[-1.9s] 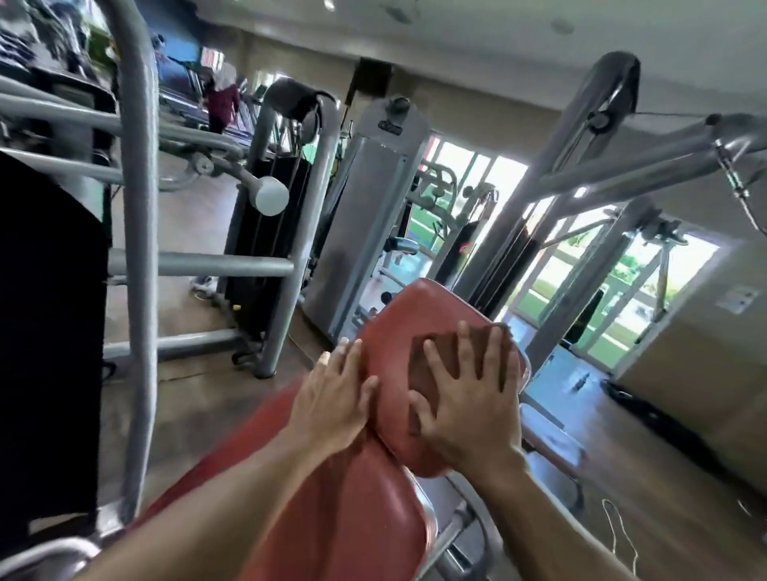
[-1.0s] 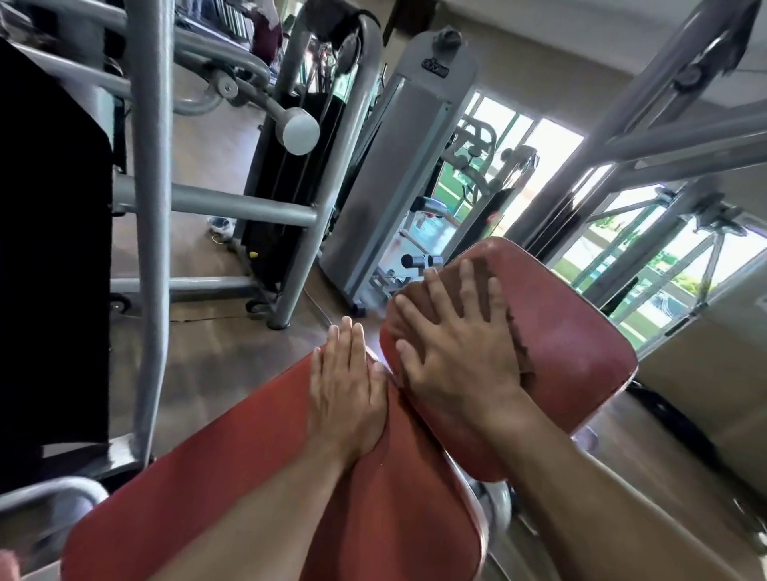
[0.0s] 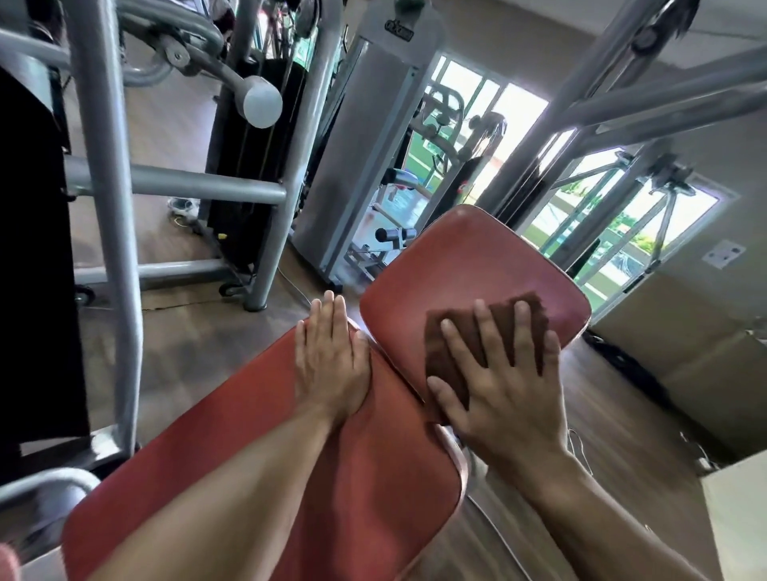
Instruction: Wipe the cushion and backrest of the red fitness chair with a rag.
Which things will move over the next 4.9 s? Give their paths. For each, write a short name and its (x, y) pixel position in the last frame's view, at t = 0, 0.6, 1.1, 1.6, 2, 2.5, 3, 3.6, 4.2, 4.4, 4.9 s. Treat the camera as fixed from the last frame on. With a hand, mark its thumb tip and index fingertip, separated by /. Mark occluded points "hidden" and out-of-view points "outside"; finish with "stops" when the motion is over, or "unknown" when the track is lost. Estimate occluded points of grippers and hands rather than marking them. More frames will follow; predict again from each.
brown rag: (485, 353) (479, 277) (449, 255) (497, 344) (446, 344) (375, 391) (346, 417) (321, 351) (364, 462) (380, 495) (373, 499)
left hand: (357, 330)/(335, 294) (357, 331)/(336, 295) (356, 331)/(335, 294) (358, 332)/(336, 295) (354, 333)/(335, 295) (304, 378)/(289, 350) (401, 409)/(375, 353) (368, 339)/(333, 296) (432, 468)/(396, 394) (451, 519)/(413, 437) (430, 549)/(433, 470)
right hand: (440, 376)/(455, 322) (415, 284)/(435, 234) (390, 265)/(403, 234) (444, 365)/(462, 311) (401, 352)/(402, 312) (335, 421)/(324, 372) (413, 368)/(420, 320) (413, 358)/(415, 315) (415, 354)/(415, 316) (415, 355)/(413, 315) (415, 362)/(414, 320)

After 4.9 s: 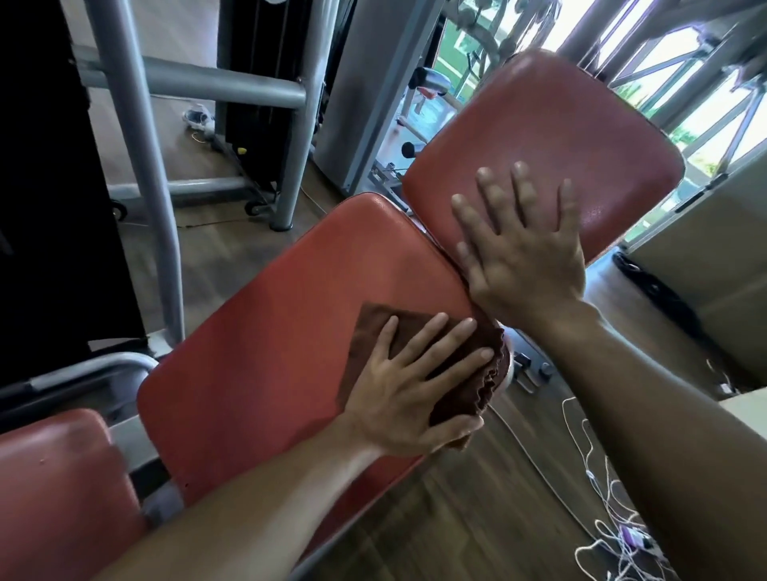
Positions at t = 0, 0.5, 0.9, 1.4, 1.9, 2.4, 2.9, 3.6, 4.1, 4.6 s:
brown rag: (419, 371) (337, 307) (323, 261) (370, 393) (398, 423) (306, 343) (275, 329) (346, 469) (248, 327) (258, 388)
left hand: (476, 415)/(481, 346) (391, 312)/(371, 257) (349, 248)/(338, 210) (399, 378)/(387, 331) (440, 411)/(414, 359) (338, 326)/(315, 284) (303, 314)/(282, 274) (385, 464)/(355, 408) (277, 314)/(255, 277) (289, 373)/(262, 333)
right hand: (468, 238)/(467, 195) (415, 297)/(414, 254) (410, 301)/(410, 254) (410, 304)/(411, 258) (413, 323)/(403, 283) (380, 329)/(367, 289) (340, 322)/(335, 277) (345, 358)/(339, 315) (333, 366)/(332, 317) (329, 364)/(329, 315)

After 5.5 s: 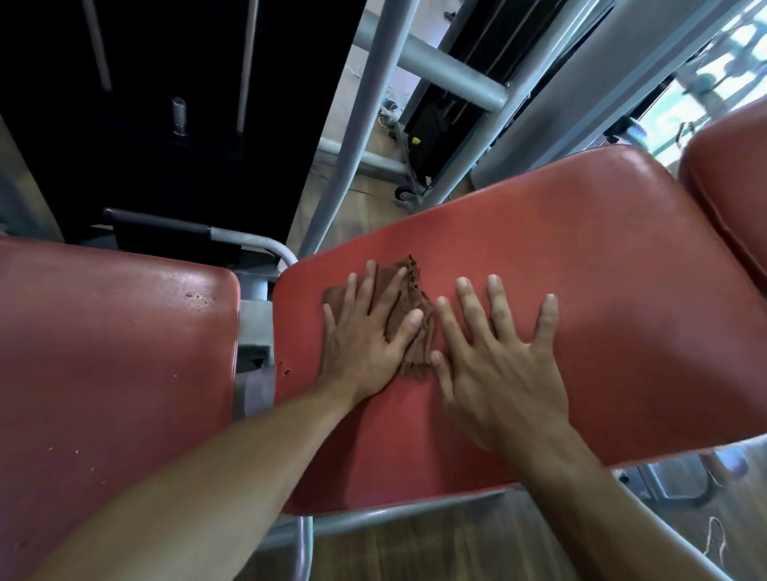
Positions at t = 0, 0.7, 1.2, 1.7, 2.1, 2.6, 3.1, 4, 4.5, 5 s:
brown rag: (379, 317) (380, 332) (360, 459) (340, 295) (341, 309) (328, 484) (305, 367) (305, 427) (297, 387) (298, 289)
left hand: (414, 312)/(401, 267) (417, 333)/(413, 287) (411, 464)/(393, 402) (373, 284)/(360, 246) (375, 302)/(361, 263) (371, 489)/(356, 430) (339, 360)/(324, 315) (344, 426)/(328, 373) (329, 378)/(314, 334) (323, 273)/(313, 248)
right hand: (442, 352)/(450, 303) (434, 348)/(442, 299) (404, 360)/(410, 316) (400, 359)/(409, 312) (398, 357)/(406, 312) (388, 361)/(395, 313) (367, 372)/(377, 328) (360, 372)/(365, 328) (347, 380)/(355, 341) (349, 378)/(359, 336)

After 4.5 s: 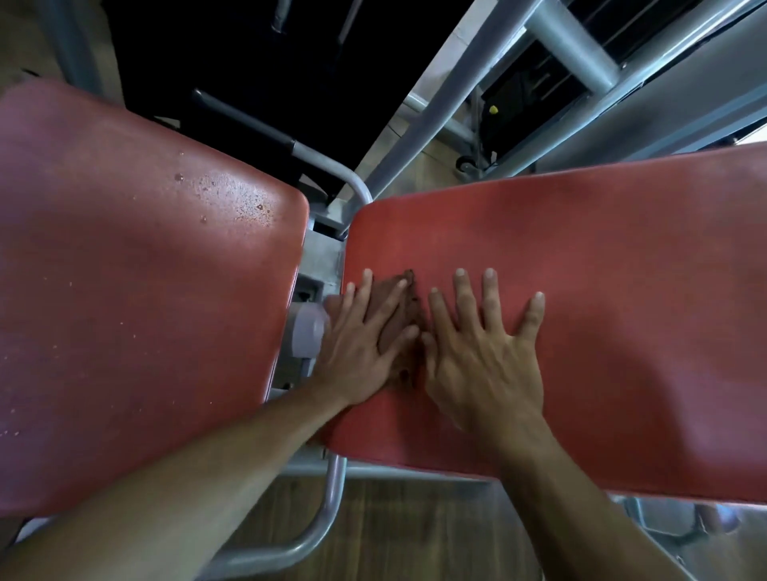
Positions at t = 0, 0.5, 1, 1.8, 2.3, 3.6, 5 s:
brown rag: (374, 329) (385, 228) (465, 347) (574, 358) (362, 302) (258, 199) (106, 139)
left hand: (412, 329)/(400, 279) (421, 216)/(407, 188) (540, 379)/(524, 295) (423, 357)/(421, 307) (241, 275)/(248, 226) (178, 205)/(175, 164) (161, 148)/(156, 115)
right hand: (432, 336)/(442, 297) (432, 334)/(446, 293) (532, 307)/(530, 265) (496, 362)/(523, 309) (348, 276)/(361, 260) (223, 189)/(255, 167) (214, 183)/(233, 159)

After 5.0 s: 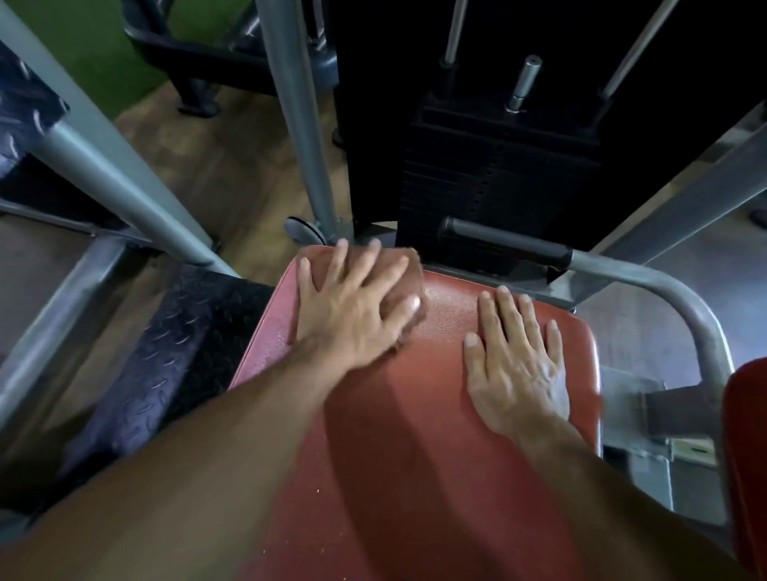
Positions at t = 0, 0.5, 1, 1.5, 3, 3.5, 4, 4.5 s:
brown rag: (362, 297) (327, 299) (304, 332) (463, 358) (425, 437) (359, 406) (303, 369) (264, 427)
left hand: (416, 299)/(405, 256) (374, 296)/(356, 257) (354, 335)/(329, 291) (525, 368)/(517, 315) (358, 308)/(371, 288) (420, 414)/(425, 353) (365, 375)/(355, 317) (315, 426)/(291, 362)
right hand: (476, 332)/(490, 289) (470, 335)/(485, 292) (471, 334)/(487, 292) (558, 326)/(547, 299) (369, 404)/(406, 355) (449, 407)/(458, 358) (444, 411)/(460, 357) (442, 411)/(461, 359)

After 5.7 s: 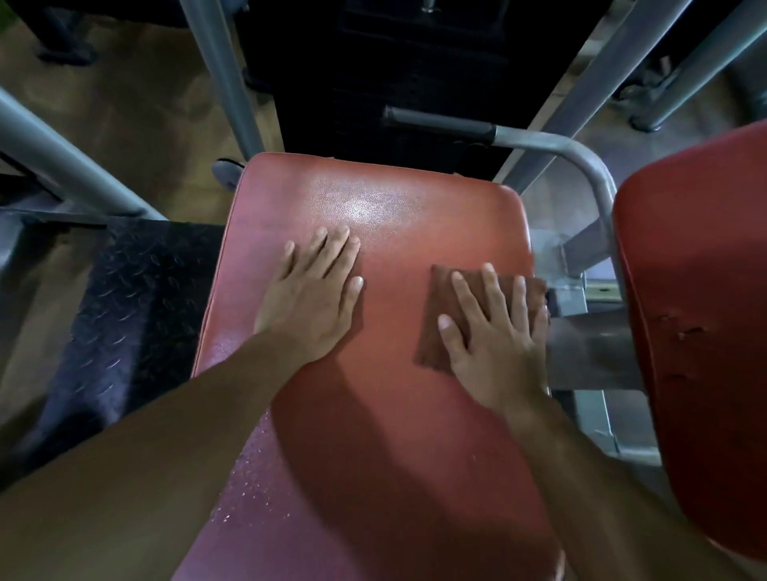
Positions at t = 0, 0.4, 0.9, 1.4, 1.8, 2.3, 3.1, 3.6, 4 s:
brown rag: (482, 321) (493, 387) (362, 366) (345, 352) (262, 353) (244, 396) (406, 381) (502, 435) (481, 492)
left hand: (354, 275)/(350, 235) (354, 279)/(349, 237) (318, 240)/(331, 227) (411, 348)/(402, 295) (326, 338)/(307, 287) (303, 380)/(275, 321) (315, 353)/(303, 311) (312, 371)/(301, 316) (310, 370)/(299, 315)
right hand: (445, 319)/(458, 279) (456, 380)/(482, 332) (311, 360)/(333, 306) (428, 331)/(440, 285) (415, 334)/(425, 288) (414, 335)/(425, 287) (354, 389)/(351, 335) (462, 436)/(471, 382) (424, 491)/(434, 427)

